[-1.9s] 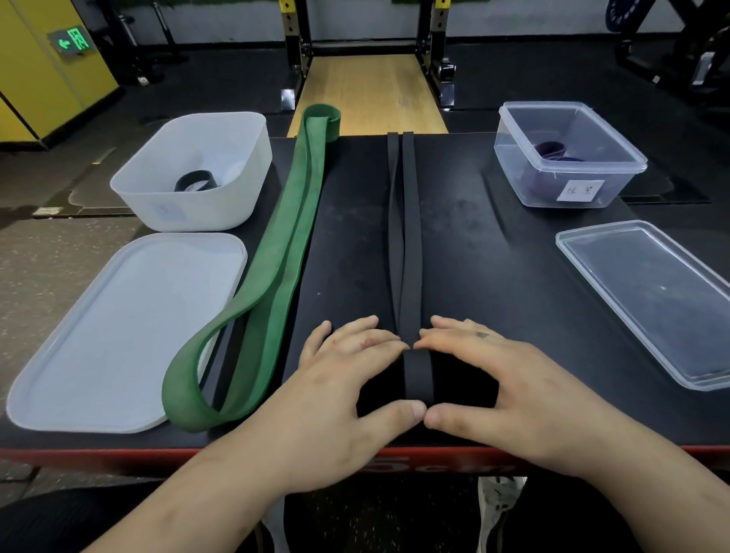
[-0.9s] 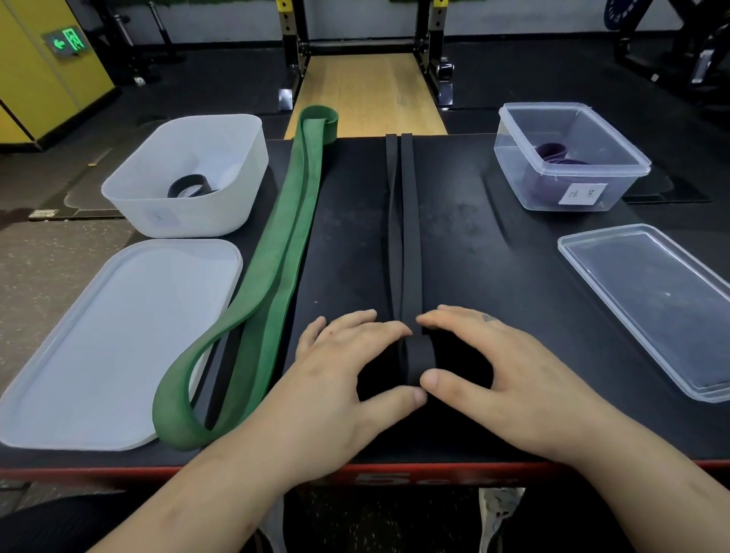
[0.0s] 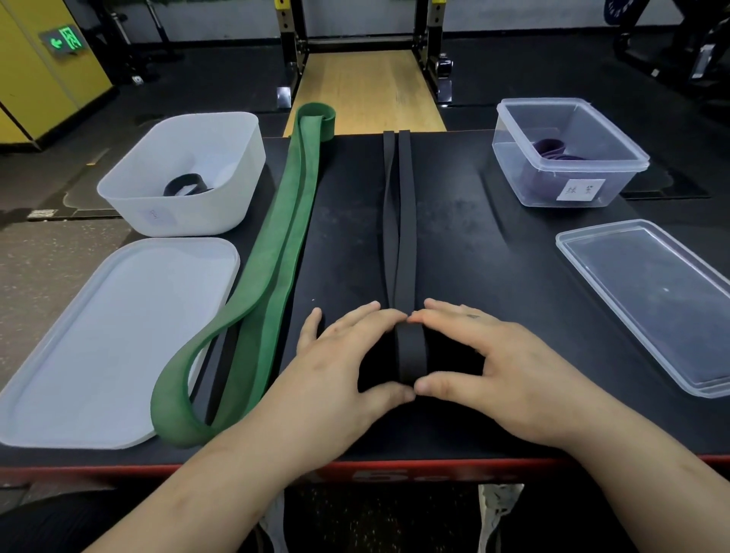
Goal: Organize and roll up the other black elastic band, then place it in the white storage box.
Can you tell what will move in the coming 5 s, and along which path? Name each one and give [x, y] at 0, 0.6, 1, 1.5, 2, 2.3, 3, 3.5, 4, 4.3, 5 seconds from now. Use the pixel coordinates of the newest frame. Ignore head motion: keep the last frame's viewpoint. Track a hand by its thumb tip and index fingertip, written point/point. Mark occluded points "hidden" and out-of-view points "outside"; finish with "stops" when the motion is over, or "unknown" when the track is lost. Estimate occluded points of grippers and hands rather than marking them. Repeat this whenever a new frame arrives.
black elastic band: [405, 274] [406, 295] [403, 293] [403, 287] [400, 277] [400, 276] [402, 299] [398, 298] [399, 292] [398, 287] [397, 280]
left hand: [419, 388]/[413, 305] [427, 426]/[417, 343] [424, 422]/[416, 340] [422, 410]/[420, 333] [412, 375]/[412, 313] [410, 371]/[404, 310] [425, 440]/[418, 351] [425, 431]/[408, 338] [413, 403]/[405, 326] unknown
right hand: [416, 389]/[402, 308] [422, 411]/[401, 370] [422, 400]/[396, 365] [417, 375]/[393, 340] [415, 403]/[401, 314] [406, 410]/[394, 310] [420, 416]/[401, 387] [422, 434]/[400, 335] [416, 445]/[394, 347] [405, 411]/[400, 360] [413, 384]/[388, 325]

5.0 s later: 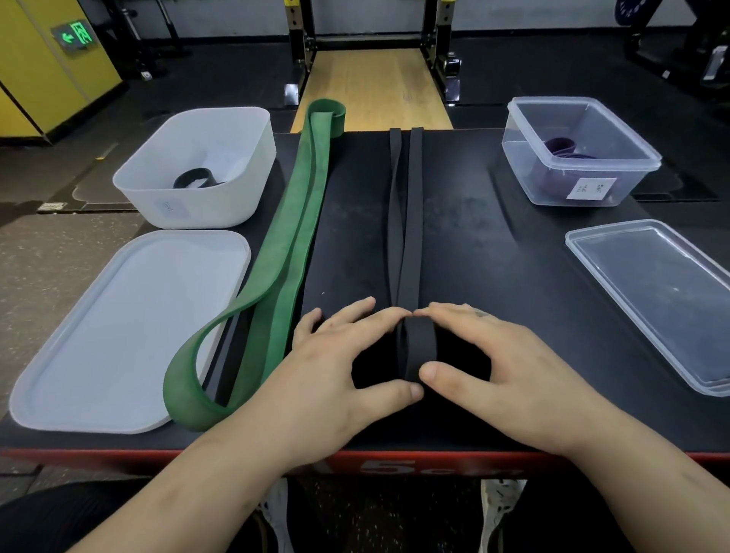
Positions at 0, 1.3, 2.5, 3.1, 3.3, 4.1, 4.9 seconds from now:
black elastic band: [411, 273] [413, 288] [409, 281] [408, 279] [406, 292] stops
left hand: [427, 387]/[433, 314] [427, 402]/[413, 347] [424, 421]/[422, 308] [415, 399]/[415, 317] unknown
right hand: [425, 374]/[400, 316] [435, 445]/[411, 341] [427, 383]/[400, 316] [417, 398]/[405, 319] [420, 423]/[399, 338] [428, 463]/[400, 332] [415, 408]/[393, 352]

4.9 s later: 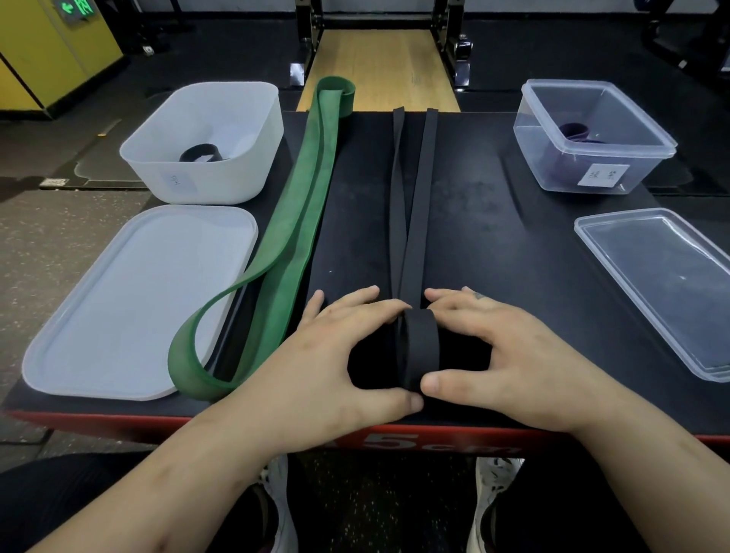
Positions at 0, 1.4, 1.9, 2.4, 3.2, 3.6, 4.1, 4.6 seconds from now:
right hand: [423, 382]/[401, 330] [423, 392]/[404, 303] [419, 387]/[403, 306] [425, 361]/[399, 303] [431, 423]/[404, 294] [413, 394]/[398, 311] [426, 387]/[401, 340] [426, 385]/[397, 321]

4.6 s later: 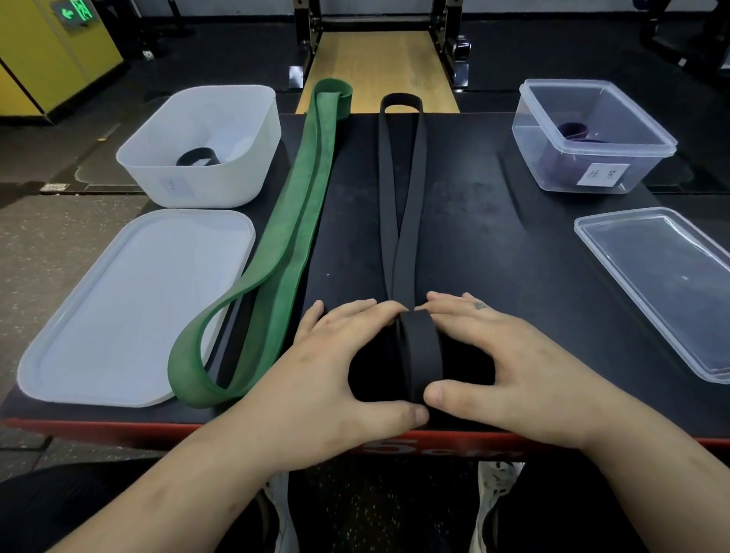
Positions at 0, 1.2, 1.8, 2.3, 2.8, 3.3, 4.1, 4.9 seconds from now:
black elastic band: [405, 268] [404, 278] [407, 271] [404, 285] [399, 283] [396, 283] [400, 286] [401, 285]
left hand: [433, 415]/[426, 306] [432, 443]/[418, 323] [435, 411]/[420, 305] [436, 450]/[427, 320] [424, 442]/[412, 311] [435, 435]/[420, 311] [434, 440]/[414, 314] unknown
right hand: [424, 390]/[395, 325] [433, 413]/[403, 297] [417, 419]/[400, 307] [427, 409]/[396, 350] [417, 413]/[387, 348] [415, 390]/[390, 330] [419, 415]/[394, 307] [415, 435]/[388, 318]

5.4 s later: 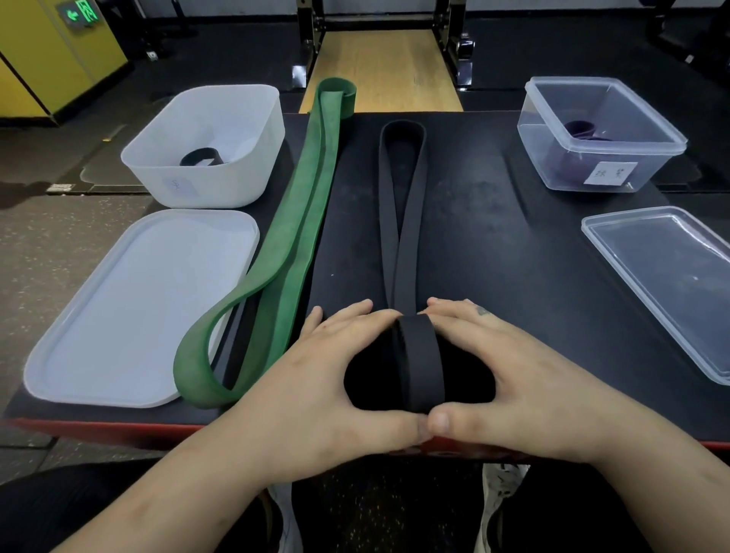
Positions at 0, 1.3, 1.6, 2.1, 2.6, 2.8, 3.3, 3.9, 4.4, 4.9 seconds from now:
black elastic band: [405, 288] [408, 298] [405, 305] [405, 286] [406, 279] [405, 282] [405, 297] [400, 291] [406, 298] [402, 289]
right hand: [427, 442]/[396, 322] [430, 442]/[403, 306] [427, 451]/[409, 307] [425, 393]/[405, 301] [422, 369]/[397, 304] [428, 419]/[405, 290] [435, 463]/[403, 302] [424, 434]/[405, 301] [425, 414]/[396, 319] [423, 416]/[403, 298]

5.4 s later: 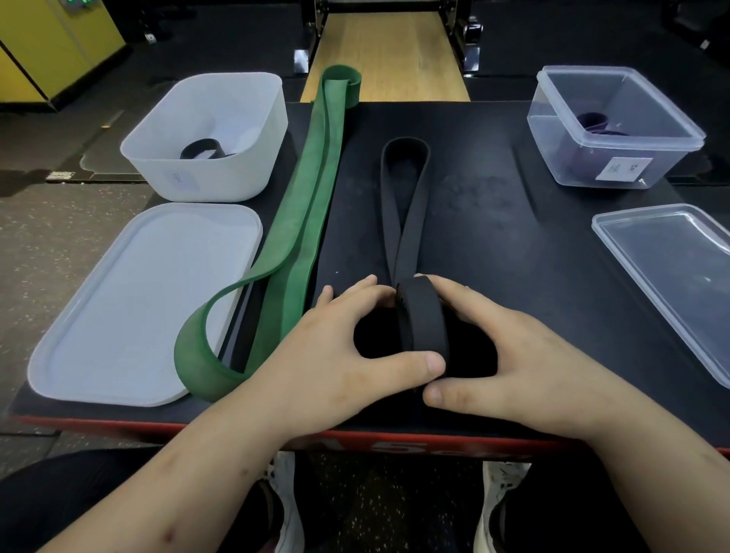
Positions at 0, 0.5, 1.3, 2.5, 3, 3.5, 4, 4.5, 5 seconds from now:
black elastic band: [408, 278] [410, 295] [422, 297] [416, 296] [419, 308] [415, 308] [412, 304] [416, 315] [414, 307]
right hand: [417, 398]/[399, 280] [431, 439]/[404, 297] [433, 385]/[411, 302] [429, 430]/[415, 277] [436, 423]/[410, 298] [438, 429]/[413, 301] [428, 435]/[404, 286] [430, 440]/[403, 304] [425, 403]/[406, 293]

